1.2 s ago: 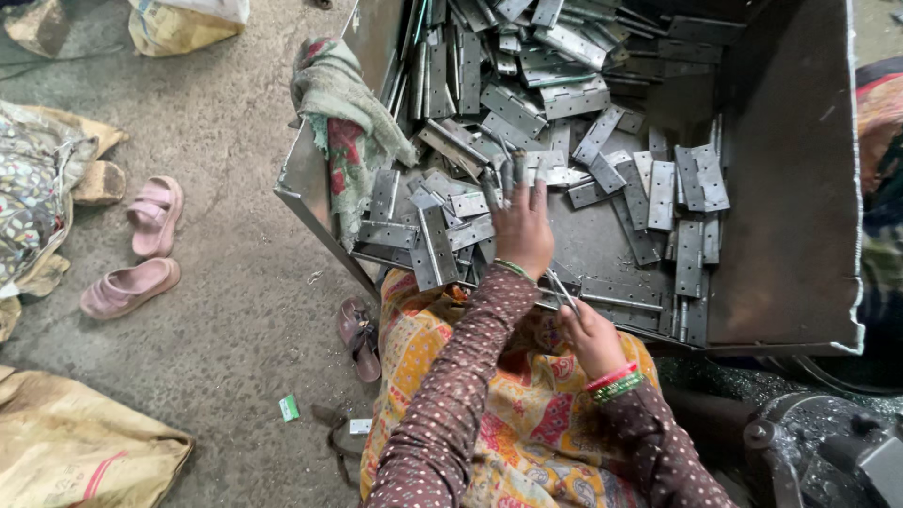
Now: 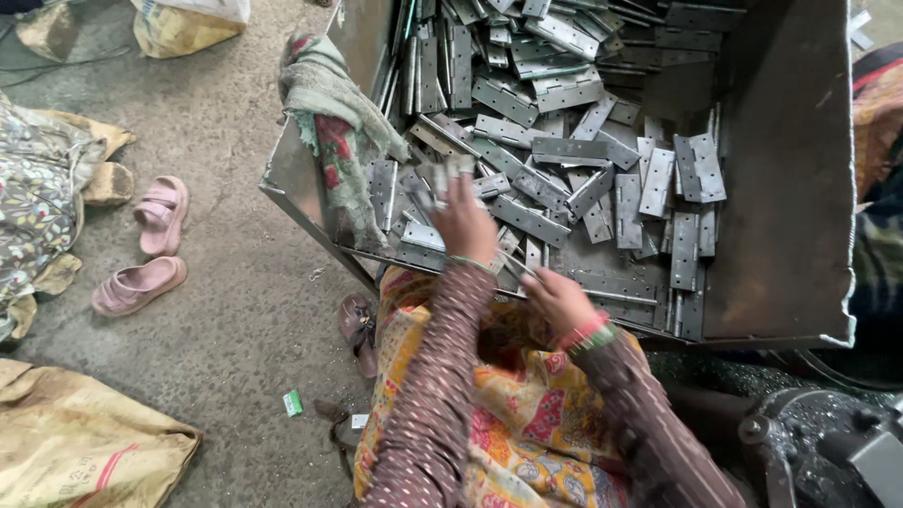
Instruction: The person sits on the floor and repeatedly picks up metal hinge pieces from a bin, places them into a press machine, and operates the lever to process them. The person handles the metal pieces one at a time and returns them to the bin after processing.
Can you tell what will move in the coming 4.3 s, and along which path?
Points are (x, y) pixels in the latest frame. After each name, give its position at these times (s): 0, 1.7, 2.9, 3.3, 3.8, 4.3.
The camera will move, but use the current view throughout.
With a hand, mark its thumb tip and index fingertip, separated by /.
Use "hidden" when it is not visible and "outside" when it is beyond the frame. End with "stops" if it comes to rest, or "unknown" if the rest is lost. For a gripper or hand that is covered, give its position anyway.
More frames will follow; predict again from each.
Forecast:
two-pronged metal wire rake: (519, 267) (594, 272) (655, 74) (625, 65) (624, 136) (678, 94)
left hand: (467, 200)/(461, 158) (561, 217)/(570, 186) (614, 130)/(623, 94) (609, 99)/(611, 83) (576, 182)/(595, 158) (606, 161)/(633, 130)
right hand: (526, 277)/(520, 279) (607, 282)/(605, 284) (552, 294)/(552, 278) (554, 291)/(556, 276) stops

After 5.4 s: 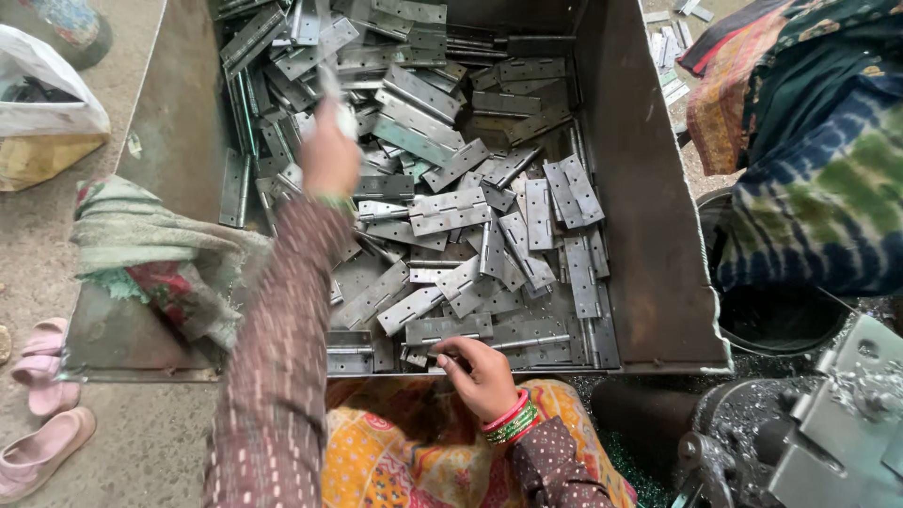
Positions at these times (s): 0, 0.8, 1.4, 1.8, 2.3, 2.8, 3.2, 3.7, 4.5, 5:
two-pronged metal wire rake: (329, 63) (285, 124) (409, 123) (310, 43) (352, 147) (328, 45) (369, 133) (363, 261) (445, 117) (393, 243)
left hand: (346, 142)/(331, 98) (299, 201)/(290, 167) (382, 198)/(393, 159) (317, 79)/(310, 49) (356, 223)/(355, 184) (339, 98)/(334, 69) (372, 197)/(375, 157) (366, 367)/(356, 310) (423, 184)/(436, 154) (392, 317)/(385, 263)
right hand: (441, 357)/(440, 345) (429, 354)/(428, 345) (431, 345)/(429, 337) (427, 345)/(427, 336) (429, 352)/(429, 343) (435, 339)/(434, 332) (435, 336)/(435, 329) (445, 342)/(445, 334) (445, 330)/(445, 322) (453, 340)/(452, 330)

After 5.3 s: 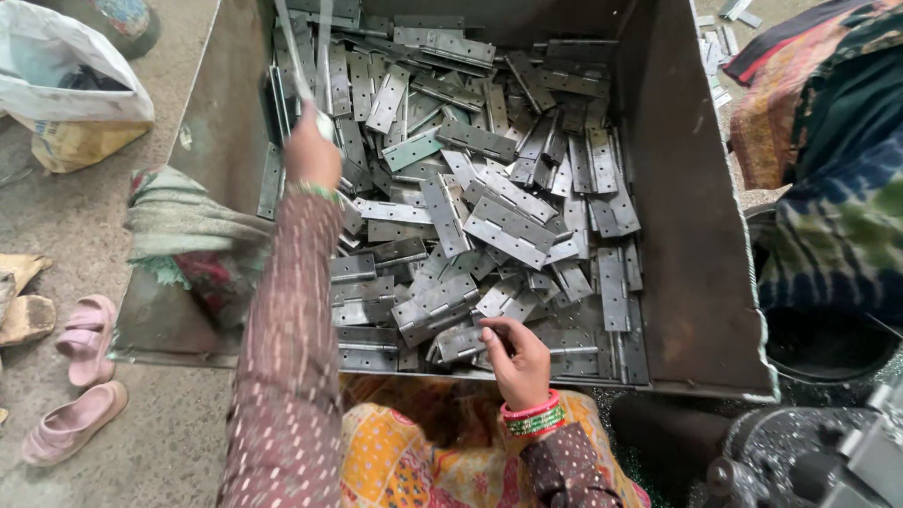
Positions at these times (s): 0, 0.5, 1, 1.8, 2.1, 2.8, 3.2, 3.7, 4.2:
two-pronged metal wire rake: (310, 56) (320, 64) (358, 161) (360, 176) (406, 265) (466, 110) (476, 237) (481, 114) (502, 282)
left hand: (319, 136)/(310, 93) (316, 135)/(312, 104) (369, 227)/(345, 170) (351, 248)/(352, 218) (388, 365)/(380, 316) (457, 168)/(457, 135) (456, 330)/(465, 281) (475, 158)/(470, 135) (484, 330)/(487, 285)
right hand: (486, 332)/(484, 323) (475, 331)/(474, 324) (476, 331)/(475, 323) (476, 323)/(476, 314) (500, 324)/(499, 313) (510, 311)/(509, 303) (547, 318)/(553, 307) (558, 312)/(569, 304) (563, 320)/(578, 310)

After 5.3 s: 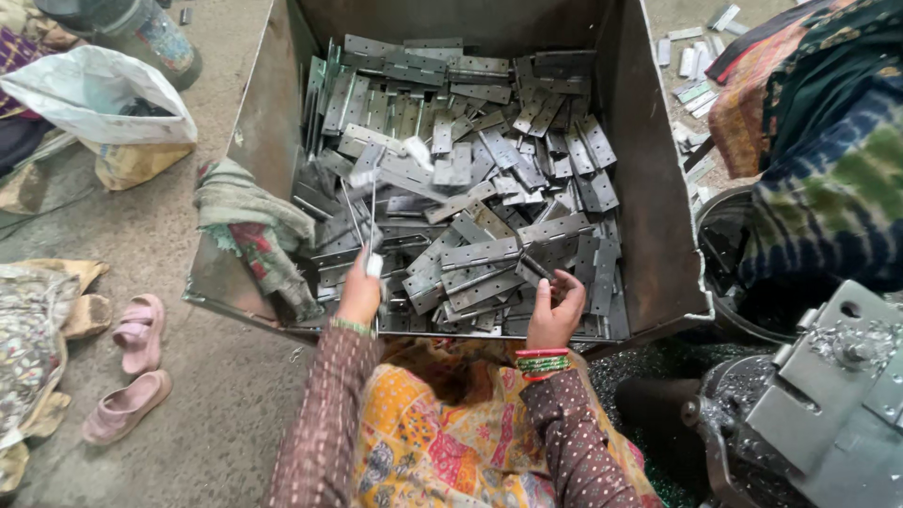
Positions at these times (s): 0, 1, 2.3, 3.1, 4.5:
two-pronged metal wire rake: (363, 226) (440, 206) (509, 382) (712, 178) (701, 195)
left hand: (375, 278)/(377, 243) (429, 249)/(433, 220) (428, 376)/(422, 344) (425, 362)/(429, 357) (546, 464)/(546, 420)
right hand: (543, 282)/(557, 274) (541, 275)/(552, 269) (534, 490)/(545, 484) (742, 249)/(715, 249) (585, 417)/(572, 399)

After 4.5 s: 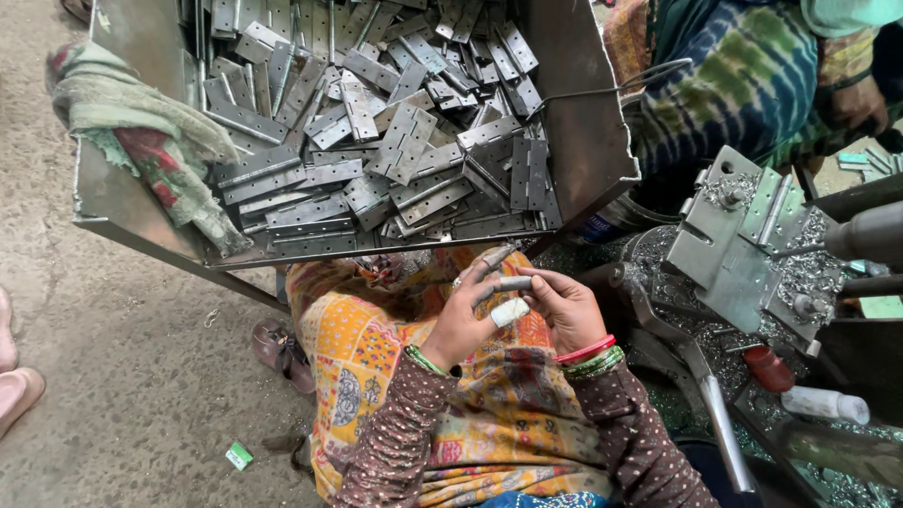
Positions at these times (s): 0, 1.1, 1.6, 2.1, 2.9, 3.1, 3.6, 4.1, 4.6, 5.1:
bent steel press lever: (708, 388) (708, 388) (715, 377) (669, 365) (651, 369) (639, 371) (637, 364) (638, 373) (683, 372) (667, 370)
steel butt hinge: (772, 212) (772, 212) (772, 212) (772, 212) (791, 199) (802, 180) hidden hidden hidden hidden
steel butt hinge: (487, 176) (531, 183) (772, 267) (751, 277) (750, 270) (762, 245) (766, 224) (782, 214) (754, 306) (727, 273)
left hand: (516, 310)/(512, 278) (509, 199)/(524, 187) (751, 322)/(770, 301) (736, 308)/(730, 295) (735, 288)/(734, 274) (743, 278)/(743, 259) (741, 267)/(735, 258) (744, 258)/(738, 258) (737, 341)/(751, 327) (729, 278)/(739, 254)
right hand: (540, 279)/(527, 269) (536, 278)/(526, 273) (722, 421)/(753, 399) (662, 399)/(687, 407) (645, 400)/(663, 401) (635, 397)/(651, 399) (630, 392)/(649, 388) (621, 397)/(642, 396) (664, 406)/(688, 411) (659, 398)/(684, 400)

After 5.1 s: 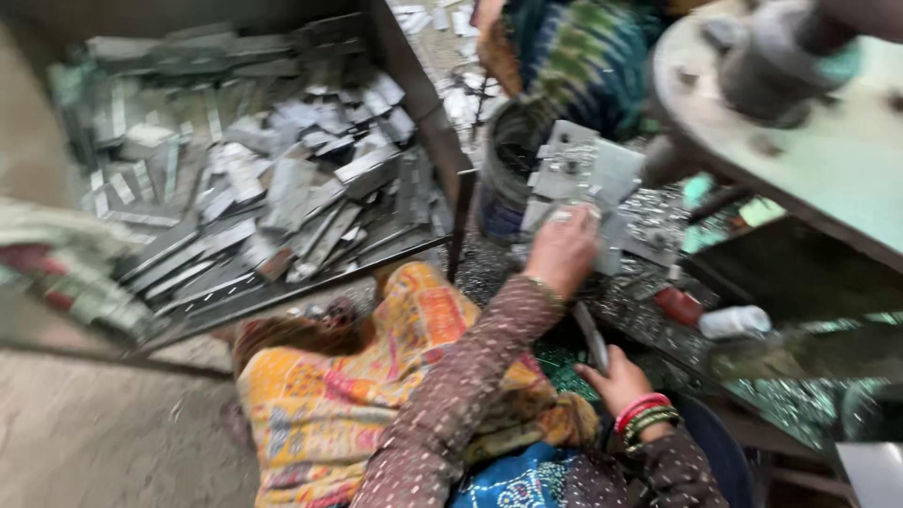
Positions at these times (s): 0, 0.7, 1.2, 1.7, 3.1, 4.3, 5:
steel butt hinge: (593, 233) (599, 223) (600, 202) (606, 176) (624, 178) (621, 139) hidden
steel butt hinge: hidden hidden hidden hidden (410, 182) (604, 203) (614, 182)
left hand: (586, 237)/(589, 214) (588, 247)/(585, 231) (589, 238)/(589, 222) (592, 219)/(588, 212) (408, 197)/(389, 195) (593, 235)/(591, 218) (597, 225)/(602, 210)

